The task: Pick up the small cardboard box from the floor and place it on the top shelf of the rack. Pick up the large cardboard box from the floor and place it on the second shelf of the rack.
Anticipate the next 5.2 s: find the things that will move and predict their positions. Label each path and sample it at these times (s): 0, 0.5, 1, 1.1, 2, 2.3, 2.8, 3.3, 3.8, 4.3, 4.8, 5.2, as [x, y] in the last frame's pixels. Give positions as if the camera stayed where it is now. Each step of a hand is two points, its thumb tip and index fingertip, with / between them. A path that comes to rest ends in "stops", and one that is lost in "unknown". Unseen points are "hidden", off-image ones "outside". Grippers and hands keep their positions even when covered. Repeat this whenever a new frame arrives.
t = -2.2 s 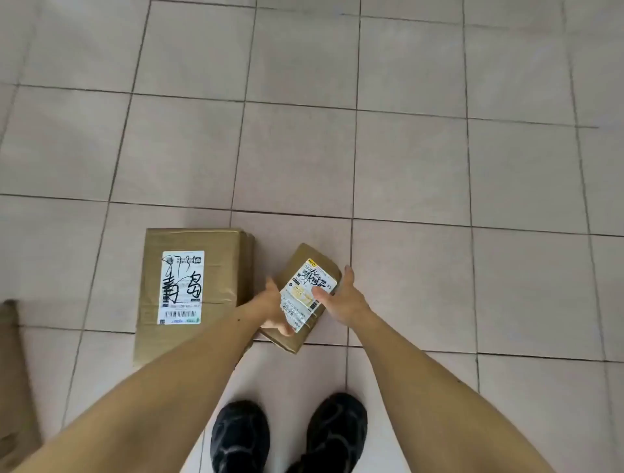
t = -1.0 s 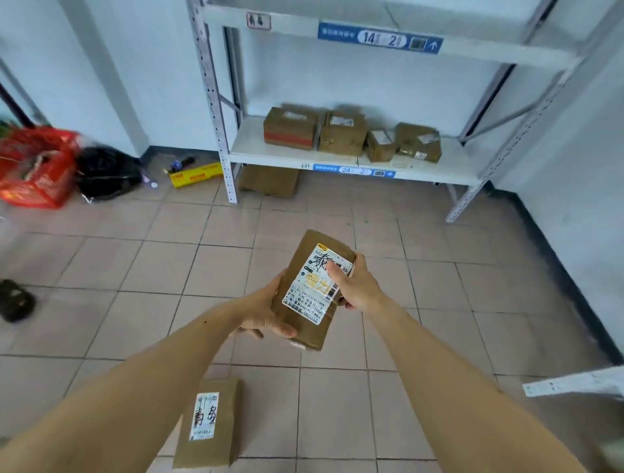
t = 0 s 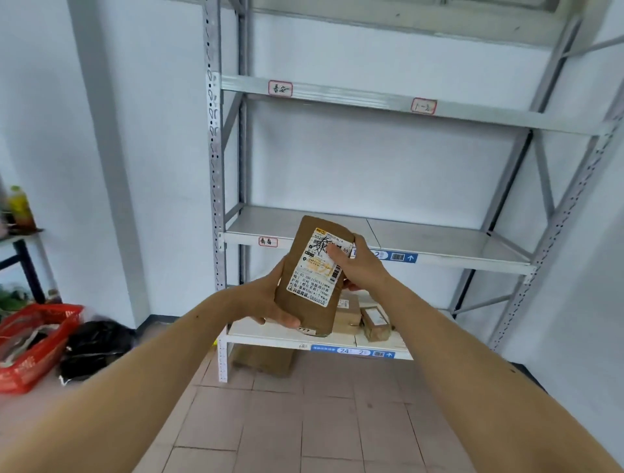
small cardboard box: [315, 275] [310, 157] [278, 64] [273, 49] [270, 64] [269, 63] [262, 67] hidden hidden hidden hidden hidden
left hand: [299, 328]/[302, 258] [299, 196]/[304, 144] [270, 97]/[273, 53] [266, 80]/[268, 38] [268, 53]/[266, 61] [265, 67]/[258, 65] [254, 71]/[249, 59] [291, 172]/[291, 164] [312, 253]/[316, 250] [294, 357]/[304, 352] outside outside
right hand: [327, 243]/[341, 237] [317, 132]/[332, 134] [286, 37]/[293, 52] [280, 21]/[285, 38] [273, 49]/[271, 54] [274, 43]/[275, 56] [272, 75]/[277, 63] [305, 167]/[312, 157] [327, 266]/[339, 256] [301, 394]/[321, 394] outside outside

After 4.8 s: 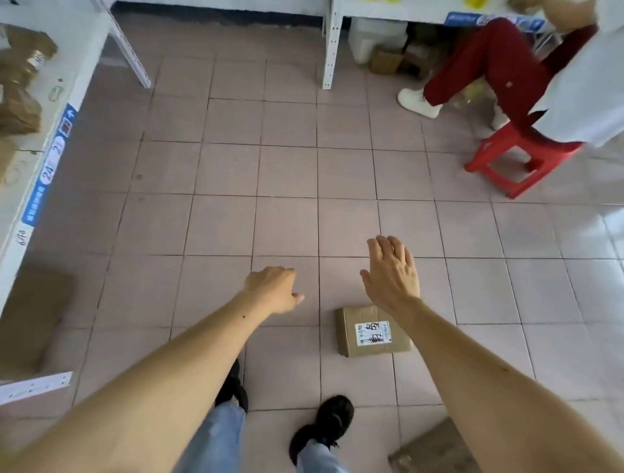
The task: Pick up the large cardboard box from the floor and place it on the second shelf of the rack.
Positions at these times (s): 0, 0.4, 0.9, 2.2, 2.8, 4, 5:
large cardboard box: [372, 331] [372, 331] [372, 331] [319, 249] [192, 123] hidden outside
left hand: [303, 292]/[291, 277] [380, 316]/[363, 310] [407, 339]/[386, 351] [364, 279]/[331, 275] [245, 180]/[173, 155] unknown
right hand: [365, 274]/[372, 247] [413, 284]/[419, 262] [406, 312]/[412, 292] [368, 251]/[384, 246] [235, 90]/[260, 102] unknown

